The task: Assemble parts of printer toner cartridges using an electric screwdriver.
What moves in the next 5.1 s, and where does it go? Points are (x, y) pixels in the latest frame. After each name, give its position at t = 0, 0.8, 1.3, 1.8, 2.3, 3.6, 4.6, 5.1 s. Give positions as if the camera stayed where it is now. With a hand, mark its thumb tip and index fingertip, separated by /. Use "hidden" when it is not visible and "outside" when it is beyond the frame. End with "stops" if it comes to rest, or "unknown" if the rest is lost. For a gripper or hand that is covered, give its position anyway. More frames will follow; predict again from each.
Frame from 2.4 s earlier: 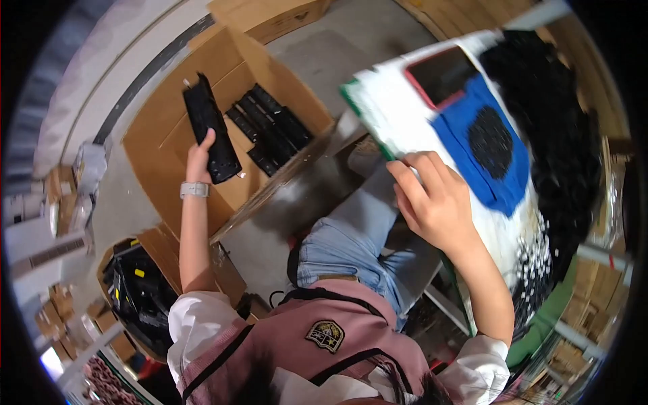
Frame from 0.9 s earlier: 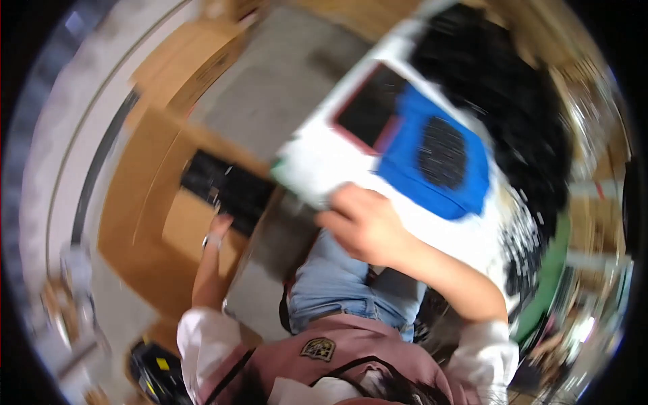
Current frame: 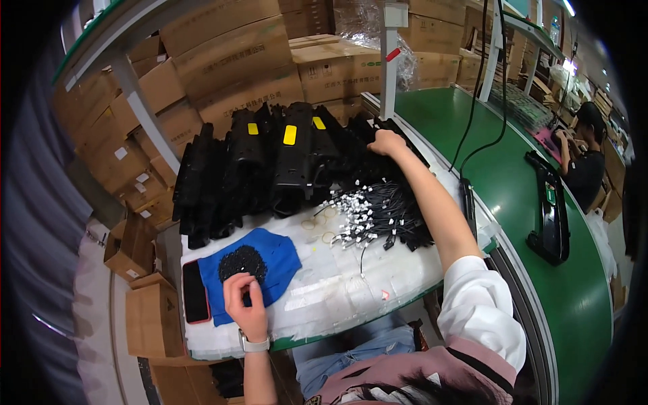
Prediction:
black plastic cartridge casing: hidden (373, 102) (340, 264) (348, 264) stops
black plastic cartridge casing: hidden (368, 109) (357, 297) stops
black electric screwdriver: (468, 208) (468, 208) (468, 208) (468, 208) (473, 211) (491, 257) (505, 270) (487, 270)
black wire with white connector: hidden hidden hidden hidden hidden hidden (400, 167) (356, 249)
left hand: (254, 283)/(252, 281) (261, 289)/(260, 287) (256, 283)/(254, 280) (239, 266)/(233, 270) (233, 255)/(229, 261) (399, 291)/(401, 283) (360, 166)/(359, 155) (338, 261)/(331, 260)
right hand: (373, 145)/(379, 138) (382, 108)/(382, 102) (367, 280)/(355, 272) (429, 203)/(428, 189) (463, 196)/(474, 202) (540, 246)/(520, 223) (533, 271)/(520, 250) (522, 271)/(503, 243)

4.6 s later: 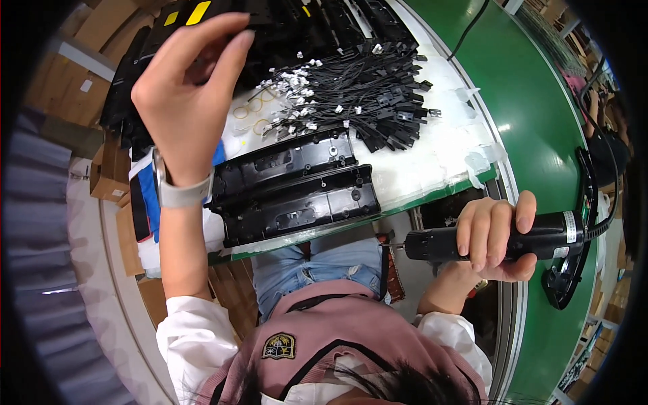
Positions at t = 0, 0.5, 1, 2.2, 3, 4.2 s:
black electric screwdriver: (494, 239) (444, 242) (326, 128) (162, 112) (107, 157) (147, 121)
black wire with white connector: (249, 20) (278, 153) (287, 150) (289, 161) (282, 161) (282, 157)
left hand: (249, 35)/(243, 19) (262, 164)/(253, 162) (274, 162)/(263, 162) (272, 164)/(268, 164) (264, 164)/(261, 164) (170, 166)/(168, 166)
right hand: (532, 269)/(525, 222) (514, 289)/(503, 215) (309, 199)/(272, 68) (200, 104)/(220, 72) (209, 106)/(205, 89) (253, 43)/(220, 45)

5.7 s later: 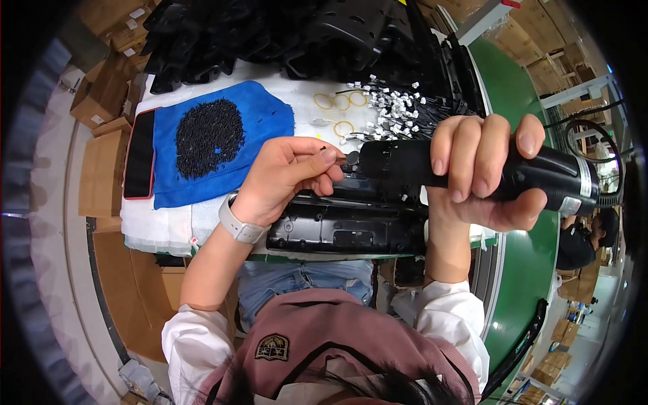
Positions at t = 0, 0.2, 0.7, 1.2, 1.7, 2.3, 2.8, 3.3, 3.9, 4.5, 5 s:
black electric screwdriver: (478, 172) (472, 161) (450, 113) (450, 130) (459, 135) (441, 113) (428, 105) (417, 94) (473, 143) (506, 177) (534, 281)
left hand: (331, 153)/(343, 155) (331, 150)/(343, 157) (282, 127)/(301, 116) (320, 152)/(331, 142) (334, 174)/(341, 165) (300, 138)/(317, 139) (302, 136)/(314, 142) (318, 153)/(322, 151) (340, 175)/(341, 168) (346, 190)/(356, 140) (459, 116)/(460, 113)
right hand: (545, 214)/(531, 142) (548, 197)/(529, 131) (471, 99)/(445, 66) (516, 118)/(486, 71) (530, 126)/(498, 77) (458, 105)/(428, 71) (397, 101)/(387, 75) (354, 104)/(364, 92) (548, 149)/(519, 105) (577, 180)/(564, 148) (551, 307)/(553, 283)

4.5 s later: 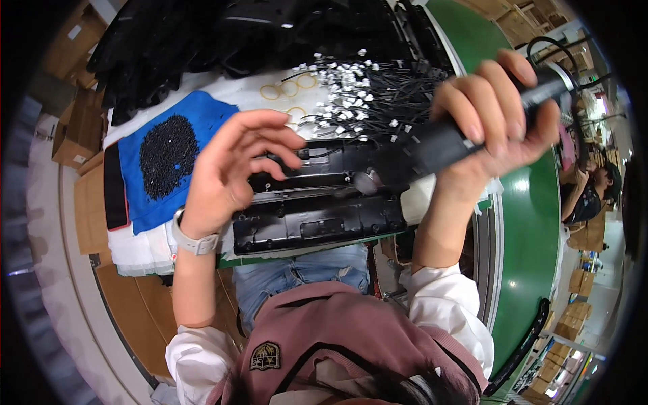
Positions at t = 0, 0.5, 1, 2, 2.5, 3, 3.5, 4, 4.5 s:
black electric screwdriver: (466, 130) (531, 246) (524, 248) (503, 261) (487, 272) (475, 272) (459, 268) (400, 292) (371, 297)
black wire with white connector: hidden hidden (411, 64) (310, 41) (234, 118) (237, 170) (242, 207) (248, 223) (252, 223)
left hand: (277, 182)/(286, 127) (414, 76)/(415, 72) (411, 68)/(404, 54) (309, 61)/(306, 56) (227, 166)/(223, 130) (272, 244)/(282, 222) (323, 231)/(323, 225) stops
right hand: (560, 119)/(534, 80) (556, 273)/(554, 245) (538, 273)/(536, 248) (529, 281)/(528, 251) (512, 309)/(513, 272) (501, 319)/(505, 279) (484, 326)/(485, 280) (404, 355)/(411, 321) (350, 347)/(360, 312)

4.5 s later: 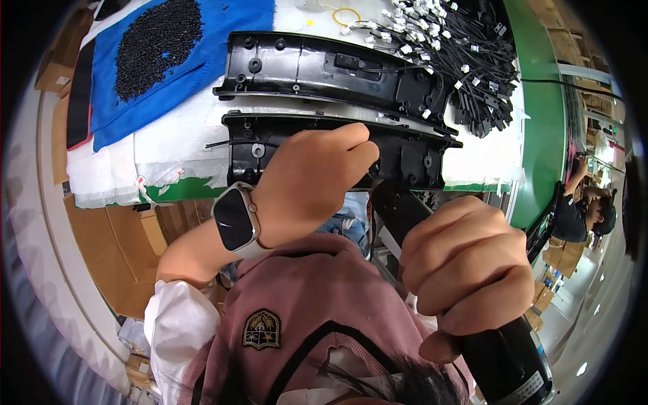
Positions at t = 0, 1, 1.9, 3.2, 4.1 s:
black electric screwdriver: (466, 294) outside (520, 278) (497, 279) (467, 290)
black wire with white connector: (258, 143) (289, 144) stops
left hand: (358, 166)/(355, 160) (147, 49)/(135, 51) (312, 189)/(319, 180) (325, 238)/(341, 228) (309, 191)/(320, 173)
right hand: (419, 358)/(453, 317) outside (567, 334)/(588, 286) (548, 333)/(566, 291) (450, 378)/(488, 329)

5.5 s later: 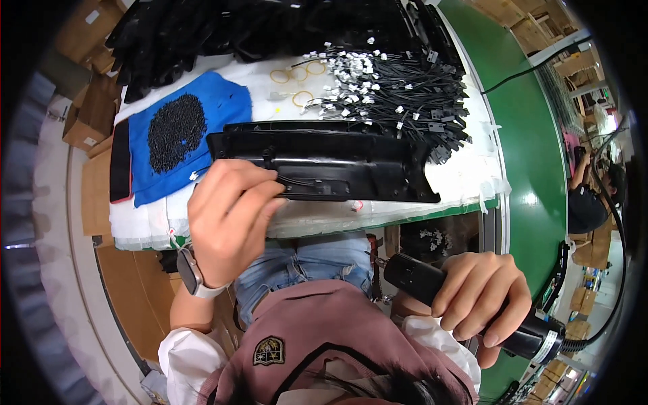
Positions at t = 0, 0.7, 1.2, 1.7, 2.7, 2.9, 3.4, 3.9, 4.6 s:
black plastic cartridge casing: (309, 129) (321, 161) (270, 152) (161, 320) (183, 262) (177, 255) (183, 249) (177, 259) hidden
black plastic cartridge casing: (324, 167) (317, 186) (270, 175) (160, 326) (182, 266) (177, 262) (184, 260) (177, 274) hidden
black electric screwdriver: (474, 307) (495, 144) (472, 134) hidden hidden hidden hidden hidden hidden
left hand: (275, 200)/(274, 187) (276, 197)/(282, 142) (201, 217)/(182, 196) (161, 322)/(162, 318) (181, 256)/(189, 261) (172, 251)/(176, 257) (190, 247)/(186, 257) (186, 257)/(182, 268) (151, 247)/(150, 242)
right hand: (488, 361)/(489, 339) (483, 128)/(490, 124) (483, 106)/(497, 100) (187, 250)/(177, 251) (166, 215)/(160, 214) (184, 188)/(175, 188) (169, 206)/(167, 209) (145, 243)/(146, 244) (143, 244)/(140, 239)

